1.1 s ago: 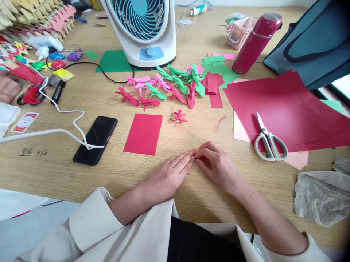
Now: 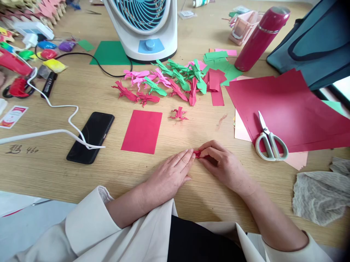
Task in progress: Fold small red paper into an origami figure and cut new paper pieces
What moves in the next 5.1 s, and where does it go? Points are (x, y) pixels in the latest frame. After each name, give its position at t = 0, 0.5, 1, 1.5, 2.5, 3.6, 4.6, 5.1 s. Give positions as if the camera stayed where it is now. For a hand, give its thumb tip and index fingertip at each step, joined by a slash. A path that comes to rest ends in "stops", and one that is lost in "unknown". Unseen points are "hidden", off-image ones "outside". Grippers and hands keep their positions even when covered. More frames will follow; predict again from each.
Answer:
left hand: (189, 175)/(195, 157) (189, 174)/(194, 157) (190, 173)/(194, 156) (191, 173)/(194, 156) (187, 173)/(191, 156) (181, 172)/(187, 156) (185, 170)/(189, 152) (191, 172)/(196, 153)
right hand: (202, 159)/(200, 161) (203, 156)/(203, 162) (201, 158)/(195, 157) stops

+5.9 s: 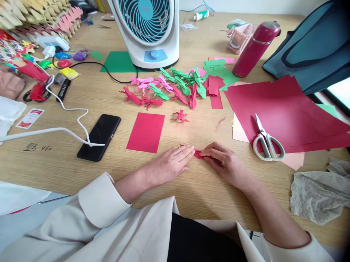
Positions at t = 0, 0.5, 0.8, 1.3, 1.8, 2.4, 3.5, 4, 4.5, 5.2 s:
small red folded origami piece: (197, 154) (196, 152) (196, 152) (196, 153) (196, 153) (195, 153) (198, 154) (189, 148) (190, 134) (188, 140)
left hand: (187, 167)/(196, 153) (188, 169)/(197, 153) (189, 173)/(197, 154) (190, 177)/(196, 154) (190, 178)/(197, 155) (195, 185)/(201, 158) (190, 175)/(197, 154) (190, 151)/(188, 147) (192, 140)/(190, 126) (195, 141)/(184, 142)
right hand: (206, 157)/(199, 157) (208, 163)/(197, 160) (209, 164)/(198, 160) (215, 162)/(204, 165) (215, 163)/(201, 164) (217, 156)/(205, 157) (205, 152)/(200, 151) (193, 153)/(196, 154) (186, 143)/(193, 147) (189, 142)/(191, 147)

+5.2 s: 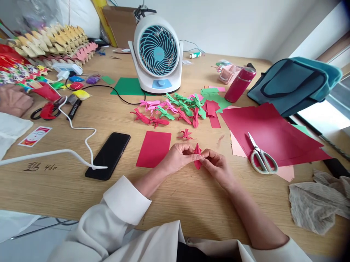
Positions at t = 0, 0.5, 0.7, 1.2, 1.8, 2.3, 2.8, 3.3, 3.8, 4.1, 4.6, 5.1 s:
left hand: (205, 157)/(194, 158) (200, 156)/(195, 158) (200, 157)/(192, 159) (203, 156)/(196, 158) (206, 157)/(197, 160) (204, 156)/(196, 159) (204, 155)/(198, 158) (201, 149)/(199, 156) stops

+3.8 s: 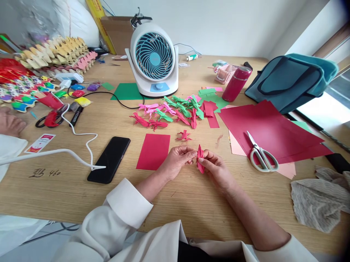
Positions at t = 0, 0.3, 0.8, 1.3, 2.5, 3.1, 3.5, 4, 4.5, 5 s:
right hand: (199, 158)/(201, 162) (198, 158)/(201, 162) (198, 158)/(201, 162) (198, 159)/(201, 162) (198, 158)/(200, 162) (198, 158)/(200, 162) (198, 159)/(201, 163) (197, 158)/(200, 162) (195, 158)/(198, 162) (204, 152)/(203, 154)

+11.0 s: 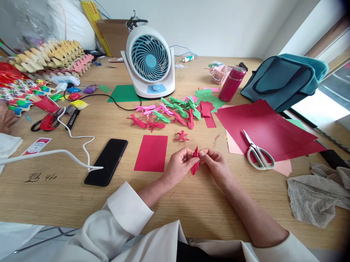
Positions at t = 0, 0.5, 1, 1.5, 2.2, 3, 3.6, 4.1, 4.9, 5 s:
small red folded origami piece: (195, 160) (195, 160) (195, 161) (195, 158) (191, 160) (194, 171) (201, 172) stops
left hand: (201, 158)/(195, 159) (200, 158)/(194, 159) (200, 158)/(194, 161) (198, 157)/(195, 159) (194, 151)/(190, 155) (198, 167)/(196, 169) (198, 179)/(202, 180) stops
right hand: (200, 152)/(199, 158) (199, 153)/(199, 157) (198, 153)/(199, 158) (200, 152)/(199, 156) (191, 160)/(193, 163) (199, 164)/(202, 166) (207, 169)/(207, 169) (208, 168)/(206, 170) (207, 169)/(210, 170) (207, 169)/(210, 170)

